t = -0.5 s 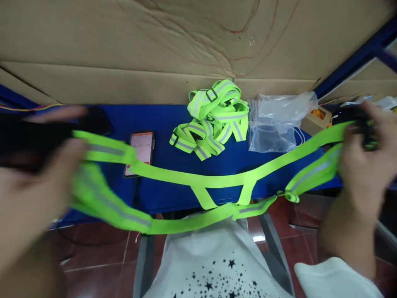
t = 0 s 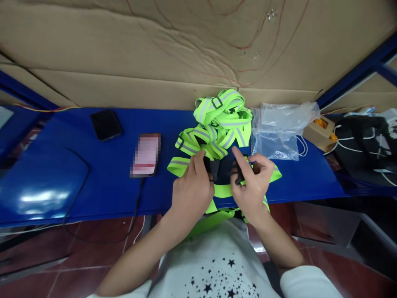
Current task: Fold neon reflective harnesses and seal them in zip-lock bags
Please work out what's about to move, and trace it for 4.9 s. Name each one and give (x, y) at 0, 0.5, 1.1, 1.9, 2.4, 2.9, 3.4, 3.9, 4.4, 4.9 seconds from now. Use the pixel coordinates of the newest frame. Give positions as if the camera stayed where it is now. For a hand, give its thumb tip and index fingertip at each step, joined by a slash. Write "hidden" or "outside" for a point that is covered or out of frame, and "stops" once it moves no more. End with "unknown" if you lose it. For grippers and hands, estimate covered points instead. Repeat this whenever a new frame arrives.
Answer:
neon reflective harness: (222, 189) (222, 187) (226, 176) (222, 150) (217, 144) (204, 159) (207, 158) (201, 163) (206, 160) (197, 157)
left hand: (201, 177)/(203, 154) (209, 169)/(206, 151) (204, 130)/(206, 109) (218, 91)/(220, 88) (226, 92)/(223, 85) (227, 122)/(227, 108) (230, 137)/(235, 118) (224, 138)/(232, 126) (232, 147)/(238, 148) (227, 145)/(233, 144)
right hand: (241, 171)/(235, 146) (235, 167)/(228, 143) (212, 154)/(223, 103) (227, 96)/(225, 92) (223, 46)/(206, 45) (204, 98)/(203, 97) (214, 84)/(225, 70) (201, 124)/(200, 95) (213, 91)/(225, 116) (220, 74)/(217, 81)

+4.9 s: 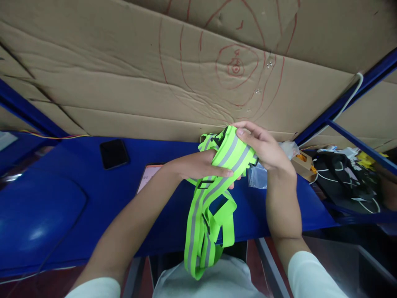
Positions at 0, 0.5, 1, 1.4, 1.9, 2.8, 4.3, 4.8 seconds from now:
neon reflective harness: (214, 189) (215, 194) (219, 182) (222, 178) (218, 179) (223, 162) (248, 143) (256, 137)
left hand: (239, 179)/(240, 177) (237, 172)/(240, 170) (241, 173)/(244, 170) (243, 177)/(240, 173) (239, 163)/(240, 160) (239, 176)/(242, 175) (233, 184)/(239, 172) (227, 149)/(227, 129)
right hand: (234, 132)/(228, 132) (215, 155)/(212, 138) (228, 136)/(226, 139) (233, 136)/(229, 132) (219, 151)/(213, 136) (227, 130)/(224, 134) (260, 114)/(260, 128) (259, 128)/(255, 127)

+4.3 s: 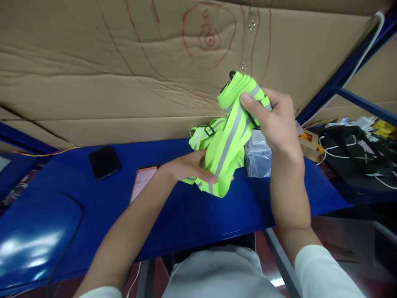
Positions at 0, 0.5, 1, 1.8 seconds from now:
neon reflective harness: (233, 132) (240, 123) (215, 145) (204, 155)
left hand: (219, 184)/(230, 166) (209, 143)/(209, 119) (222, 172)/(223, 156) (220, 166)/(212, 159)
right hand: (240, 93)/(246, 110) (240, 111)/(238, 111) (209, 125)/(207, 115) (198, 141)/(204, 151)

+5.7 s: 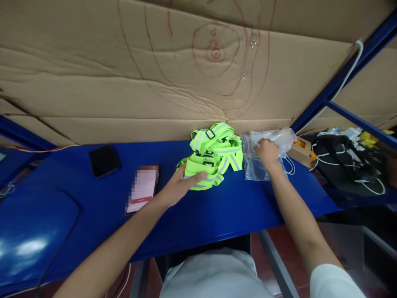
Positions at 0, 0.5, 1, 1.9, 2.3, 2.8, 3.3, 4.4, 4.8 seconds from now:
neon reflective harness: (202, 171) (208, 186) (205, 182) (202, 179) (206, 184) (204, 184) (195, 173) (195, 165) (195, 166)
clear zip-lock bag: (272, 142) (219, 145) (223, 144) (211, 145) (210, 152) (208, 155) (197, 138) (182, 131) (175, 137)
left hand: (208, 173)/(207, 163) (213, 195)/(212, 177) (210, 189)/(205, 165) (208, 186)/(208, 170) (213, 191)/(212, 171) (211, 187)/(211, 176) (200, 171)/(195, 163) (195, 176)/(192, 158) (191, 162)/(196, 157)
right hand: (258, 141)/(260, 142) (224, 168)/(218, 165) (225, 168)/(218, 167) (220, 173)/(211, 164) (222, 172)/(213, 165) (220, 175)/(212, 169) (216, 179)/(208, 172) (199, 174)/(200, 166) (199, 175)/(202, 167)

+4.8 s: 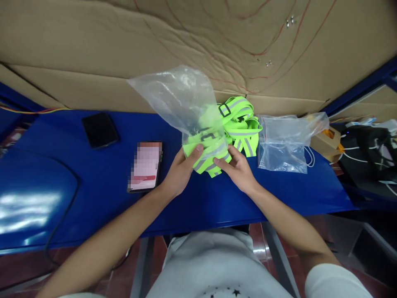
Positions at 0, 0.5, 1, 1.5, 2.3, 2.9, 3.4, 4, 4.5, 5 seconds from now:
neon reflective harness: (207, 149) (212, 145) (214, 147) (200, 152) (208, 148) (203, 166) (205, 183) (214, 180) (211, 184) (212, 187)
clear zip-lock bag: (185, 108) (183, 119) (191, 141) (185, 146) (213, 149) (205, 160) (201, 171) (214, 175) (211, 178) (212, 181)
left hand: (203, 144)/(207, 138) (209, 150)/(211, 139) (222, 166)/(222, 155) (202, 154)/(213, 148) (226, 216)/(244, 189) (212, 159)/(209, 153) (198, 159)/(197, 153) (203, 155)/(207, 153) (199, 151)/(206, 154) (209, 165)/(209, 158)
right hand: (212, 161)/(213, 150) (219, 153)/(222, 147) (228, 160)/(228, 147) (218, 172)/(211, 160) (234, 166)/(230, 138) (230, 177)/(224, 162) (208, 161)/(198, 148) (229, 159)/(233, 161) (227, 156)/(232, 159) (225, 163)/(229, 164)

